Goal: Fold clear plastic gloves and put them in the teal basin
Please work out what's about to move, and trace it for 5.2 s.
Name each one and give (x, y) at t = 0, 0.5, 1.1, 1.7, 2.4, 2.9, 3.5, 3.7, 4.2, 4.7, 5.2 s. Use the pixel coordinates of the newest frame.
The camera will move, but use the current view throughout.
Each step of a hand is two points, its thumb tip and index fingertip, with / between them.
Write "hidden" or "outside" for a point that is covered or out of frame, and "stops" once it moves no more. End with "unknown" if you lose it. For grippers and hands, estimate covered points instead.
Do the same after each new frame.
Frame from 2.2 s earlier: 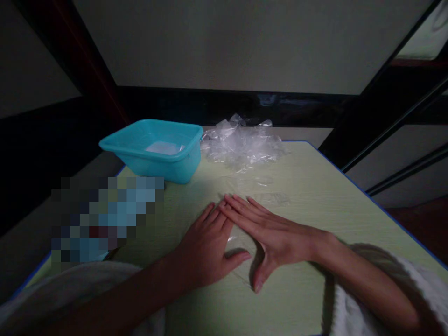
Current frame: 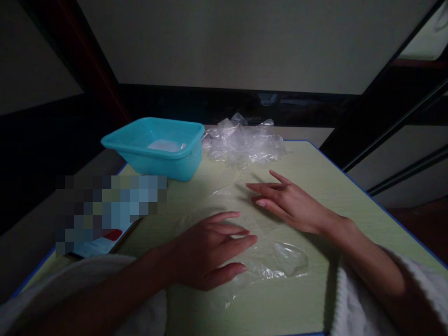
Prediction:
clear plastic glove: (241, 231) (246, 236) (244, 236) (243, 237) (246, 230) (245, 220) (245, 218) (244, 219) (244, 219) (250, 215) (247, 215)
left hand: (246, 267)/(259, 246) (262, 322)/(281, 263) (233, 228)/(237, 205) (228, 215)/(222, 190) (234, 225)/(240, 203) (226, 213)/(233, 198) (226, 213)/(233, 199) (224, 211)/(229, 198) (224, 209)/(235, 201) (226, 227)/(243, 215) (208, 223)/(216, 215)
right hand: (255, 204)/(243, 189) (251, 209)/(237, 190) (248, 212)/(238, 192) (247, 216)/(239, 192) (253, 210)/(250, 187) (264, 204)/(261, 185) (258, 203)/(252, 184) (264, 199)/(259, 183) (259, 219)/(252, 211) (259, 249)/(244, 237) (263, 251)/(249, 238)

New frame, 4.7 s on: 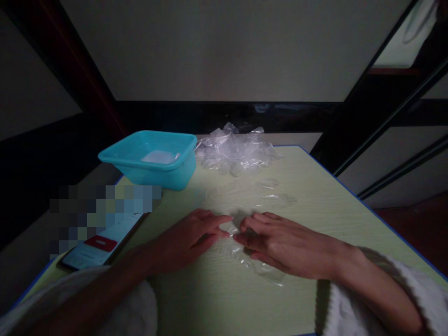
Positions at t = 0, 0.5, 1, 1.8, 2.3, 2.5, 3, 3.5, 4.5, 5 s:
clear plastic glove: (240, 221) (238, 222) (240, 222) (241, 220) (241, 215) (241, 212) (239, 209) stops
left hand: (217, 234)/(234, 221) (200, 231)/(209, 223) (208, 251)/(225, 234) (213, 269)/(232, 227) (213, 243)/(230, 220) (212, 236)/(227, 218) (207, 227)/(214, 209) (205, 225)/(212, 206) (203, 223)/(208, 205) (203, 218)/(210, 202)
right hand: (248, 254)/(235, 243) (252, 256)/(240, 244) (269, 286)/(259, 269) (278, 268)/(269, 269) (273, 228)/(271, 235) (268, 220)/(269, 224) (264, 212)/(261, 215) (262, 204)/(254, 199) (240, 287)/(221, 229) (240, 287)/(222, 225)

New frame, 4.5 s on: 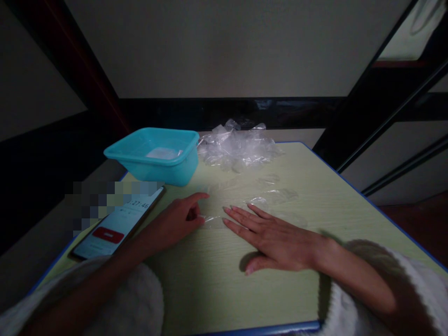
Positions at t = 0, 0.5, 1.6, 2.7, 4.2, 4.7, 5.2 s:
clear plastic glove: (242, 202) (242, 201) (241, 202) (237, 204) (248, 233) (250, 236) (247, 238)
left hand: (205, 217)/(210, 200) (205, 212)/(212, 197) (235, 256)/(233, 217) (233, 244)/(233, 210) (260, 329)/(266, 257) (252, 305)/(262, 246) (204, 201)/(207, 191)

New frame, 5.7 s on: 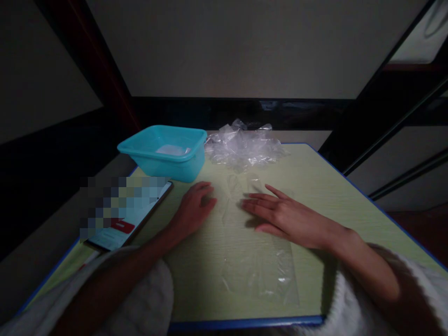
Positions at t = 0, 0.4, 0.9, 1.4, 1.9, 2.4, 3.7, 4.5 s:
left hand: (212, 198)/(215, 190) (215, 203)/(218, 192) (217, 200)/(218, 187) (217, 198)/(217, 176) (228, 210)/(222, 173) (238, 229)/(241, 187) (224, 214)/(236, 195) (225, 230)/(233, 205)
right hand: (253, 230)/(241, 207) (246, 256)/(229, 226) stops

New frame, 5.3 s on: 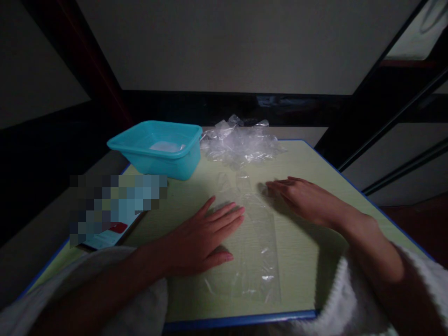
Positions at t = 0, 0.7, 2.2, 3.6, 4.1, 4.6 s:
clear plastic glove: (242, 231) (243, 232) (243, 232) (243, 231) (244, 226) (245, 217)
left hand: (230, 254)/(246, 221) (233, 267)/(250, 229) (226, 238)/(235, 207) (224, 232)/(235, 216) (201, 233)/(232, 223) (218, 279)/(238, 220)
right hand: (280, 191)/(265, 189) (276, 192)/(258, 180) (270, 203)/(248, 196) (286, 308)/(282, 304) (299, 282)/(309, 286) (298, 258)/(306, 264)

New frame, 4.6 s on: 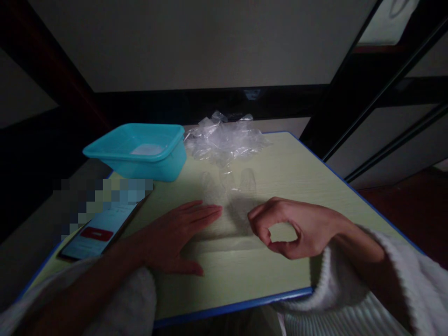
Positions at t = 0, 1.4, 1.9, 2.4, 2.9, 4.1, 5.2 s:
clear plastic glove: (228, 213) (230, 215) (232, 220) (231, 224) (225, 216) (228, 206) (225, 206)
left hand: (206, 274)/(223, 216) (216, 242)/(232, 230) (216, 248)/(235, 235) (216, 246)/(234, 243) (217, 212)/(227, 227) (212, 223)/(202, 225) (209, 220)/(200, 221)
right hand: (276, 246)/(281, 250) (257, 240)/(247, 232) (253, 237)/(241, 233) (258, 246)/(253, 253) (247, 219)/(252, 234) (241, 199)/(254, 211) (244, 205)/(246, 202)

